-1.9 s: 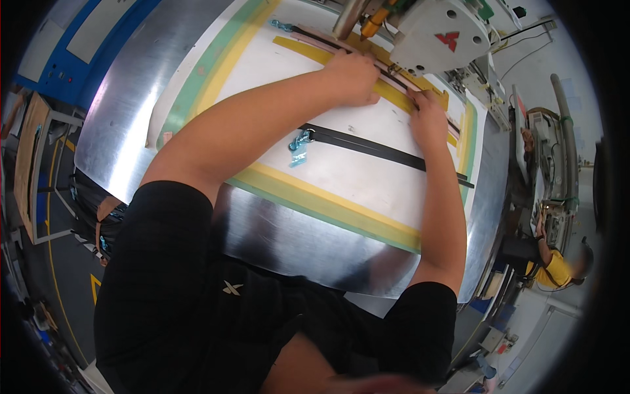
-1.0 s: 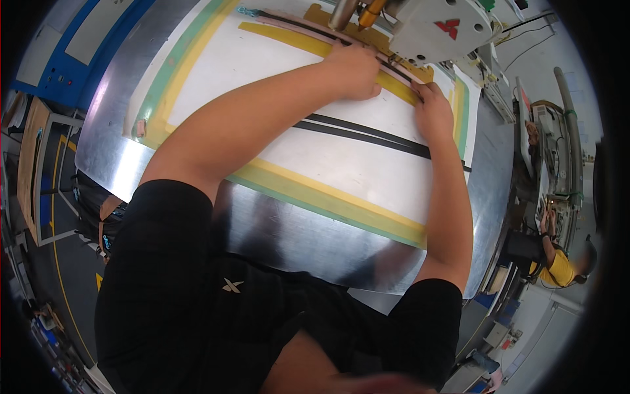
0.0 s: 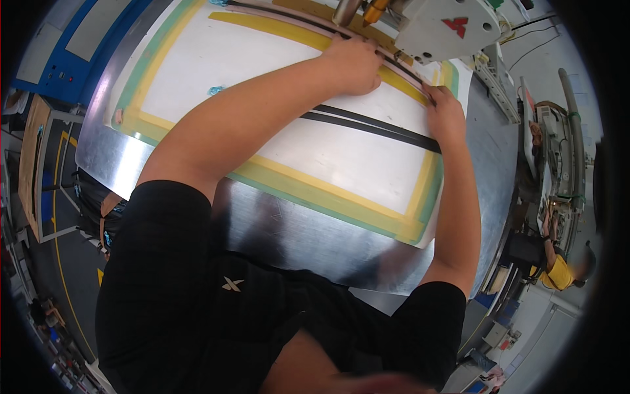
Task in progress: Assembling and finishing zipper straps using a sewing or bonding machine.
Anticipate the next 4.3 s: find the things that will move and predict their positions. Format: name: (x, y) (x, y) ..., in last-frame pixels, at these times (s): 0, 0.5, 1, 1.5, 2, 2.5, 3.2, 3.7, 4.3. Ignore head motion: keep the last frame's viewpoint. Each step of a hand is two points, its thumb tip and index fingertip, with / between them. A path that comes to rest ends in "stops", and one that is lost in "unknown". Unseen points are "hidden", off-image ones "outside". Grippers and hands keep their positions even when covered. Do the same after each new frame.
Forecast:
black strap with blue-wrapped metal clasp: (333, 31) (319, 27) (329, 34) (318, 30) (317, 33) (271, 48) (236, 104) (264, 81) (538, 322)
black strap with blue-wrapped metal clasp: (349, 115) (349, 115) (349, 115) (349, 115) (349, 115) (349, 115) (349, 115) (349, 115) (393, 129)
small black thread snips: (431, 99) (418, 92) (415, 92) (414, 101) (403, 92) (410, 98) (388, 74) hidden hidden
left hand: (376, 79)/(375, 60) (379, 80)/(376, 62) (386, 87)/(381, 60) (344, 68)/(344, 42) outside/(194, 4) (126, 47)/(120, 67) (118, 130)/(117, 150) (153, 87)/(149, 103) (230, 81)/(238, 71)
right hand: (434, 103)/(425, 87) (420, 95)/(412, 81) (417, 93)/(407, 77) (416, 102)/(407, 83) (406, 94)/(399, 77) (408, 101)/(412, 85) (390, 81)/(390, 72) (408, 102)/(411, 99) unknown

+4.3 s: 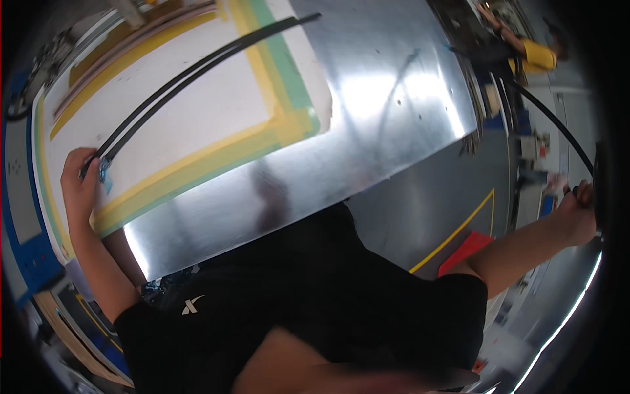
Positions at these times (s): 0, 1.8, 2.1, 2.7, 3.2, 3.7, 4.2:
black strap with blue-wrapped metal clasp: (182, 75) (236, 36) (245, 18) (217, 24) (240, 11) (237, 11) (268, 2)
black strap with blue-wrapped metal clasp: (199, 74) (259, 79) (216, 89) stops
small black thread snips: hidden (222, 113) (188, 55) (169, 39) (171, 45) (166, 49) hidden
left hand: (95, 163)/(93, 151) (143, 92)/(142, 91) (156, 68)/(159, 66) (139, 75)/(129, 67) (127, 78)/(137, 62) stops

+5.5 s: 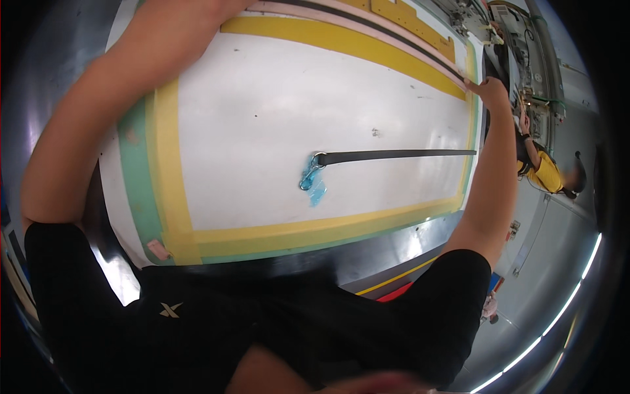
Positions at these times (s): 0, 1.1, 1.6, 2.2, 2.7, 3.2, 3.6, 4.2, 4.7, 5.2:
black strap with blue-wrapped metal clasp: (379, 29) (405, 37) (390, 32) (389, 32) (388, 32) (386, 30) (388, 32) (391, 35) (394, 40) (414, 45)
small black thread snips: hidden (333, 28) (310, 39) (304, 36) (309, 35) (313, 37) (319, 37) (322, 35) (322, 34) (343, 31)
left hand: (210, 10)/outside (245, 21)/(260, 3) (242, 39)/(241, 24) (245, 36)/outside (245, 37)/(247, 0) (244, 40)/(246, 4) (252, 43)/(243, 17) (261, 50)/(251, 20) (272, 54)/(264, 17) (287, 47)/(270, 12)
right hand: (463, 83)/(483, 93) (319, 23)/(320, 13) (318, 32)/(294, 8) (316, 29)/(292, 8) (315, 33)/(290, 5) (315, 35)/(289, 5) (321, 35)/(293, 3) (324, 34)/(297, 3) (320, 32)/(308, 11) (348, 37)/(336, 16)

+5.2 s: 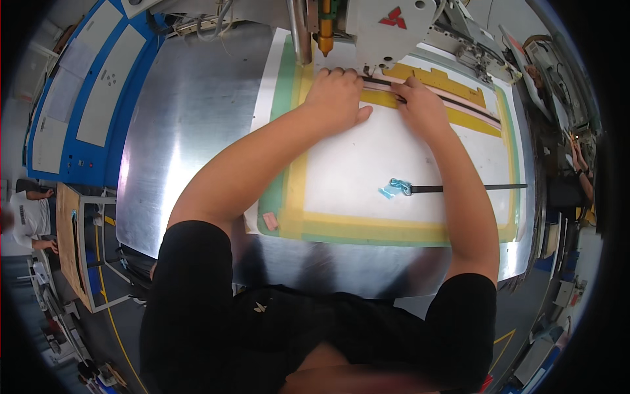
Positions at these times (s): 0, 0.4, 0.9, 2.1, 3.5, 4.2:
black strap with blue-wrapped metal clasp: (445, 98) (449, 100) (412, 87) (425, 87) stops
small black thread snips: (401, 98) (406, 98) (421, 98) (446, 106) hidden (491, 124)
left hand: (367, 110)/(355, 88) (376, 112)/(357, 87) (389, 112)/(376, 85) (427, 117)/(408, 91) (452, 119)/(441, 102) (465, 122)/(454, 105)
right hand: (404, 102)/(395, 88) (411, 102)/(399, 89) (429, 103)/(413, 90) (450, 108)/(436, 92) unknown

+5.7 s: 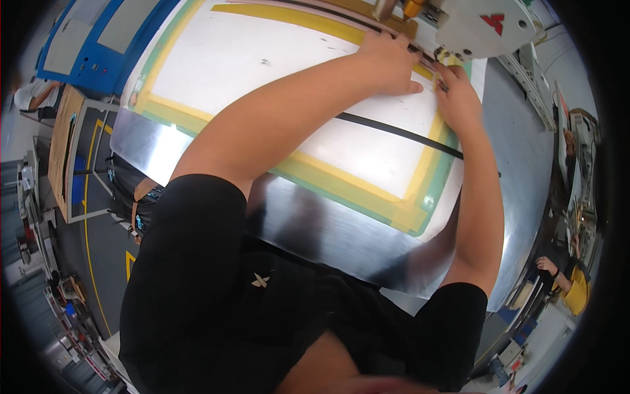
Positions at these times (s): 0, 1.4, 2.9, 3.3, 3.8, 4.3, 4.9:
black strap with blue-wrapped metal clasp: (345, 18) (375, 28) (417, 52) (428, 58) (431, 58) (415, 50) (404, 43)
small black thread snips: (442, 85) (476, 79) (376, 56) (390, 48) (395, 52) (369, 54) (378, 66)
left hand: (417, 85)/(413, 52) (285, 17)/outside (340, 53)/(344, 30) (349, 60)/(353, 26) (333, 43)/(339, 21) (334, 44)/(341, 32) (338, 49)/(349, 34)
right hand: (441, 87)/(436, 63) (471, 82)/(474, 74) (364, 55)/(368, 58) (378, 42)/(391, 48) (381, 45)/(395, 50) (363, 48)/(354, 30) (370, 60)/(365, 50)

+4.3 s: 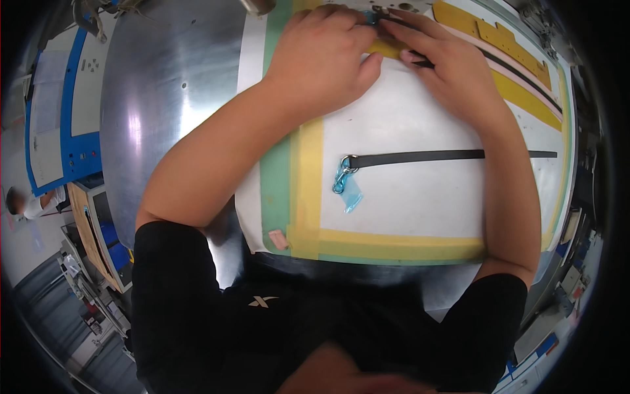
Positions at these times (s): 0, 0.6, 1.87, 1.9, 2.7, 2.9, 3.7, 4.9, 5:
black strap with blue-wrapped metal clasp: (487, 55) (482, 54) (502, 67) (502, 69) (501, 76) (498, 76) (500, 79) (505, 72) (504, 72)
small black thread snips: (422, 61) (442, 80) (442, 48) (442, 50) (445, 60) stops
left hand: (372, 57)/(374, 33) (385, 68)/(394, 40) (381, 52)/(371, 4) (383, 52)/(373, 4) (381, 59)/(370, 17) (380, 60)/(368, 15) (376, 61)/(363, 30) (382, 58)/(371, 19) (383, 59)/(373, 22)
right hand: (410, 52)/(388, 25) (427, 71)/(417, 57) (426, 40)/(423, 30) (427, 41)/(424, 30) (433, 51)/(421, 31) (428, 54)/(418, 33) (431, 51)/(421, 31) (464, 64)/(443, 41) (460, 64)/(441, 42)

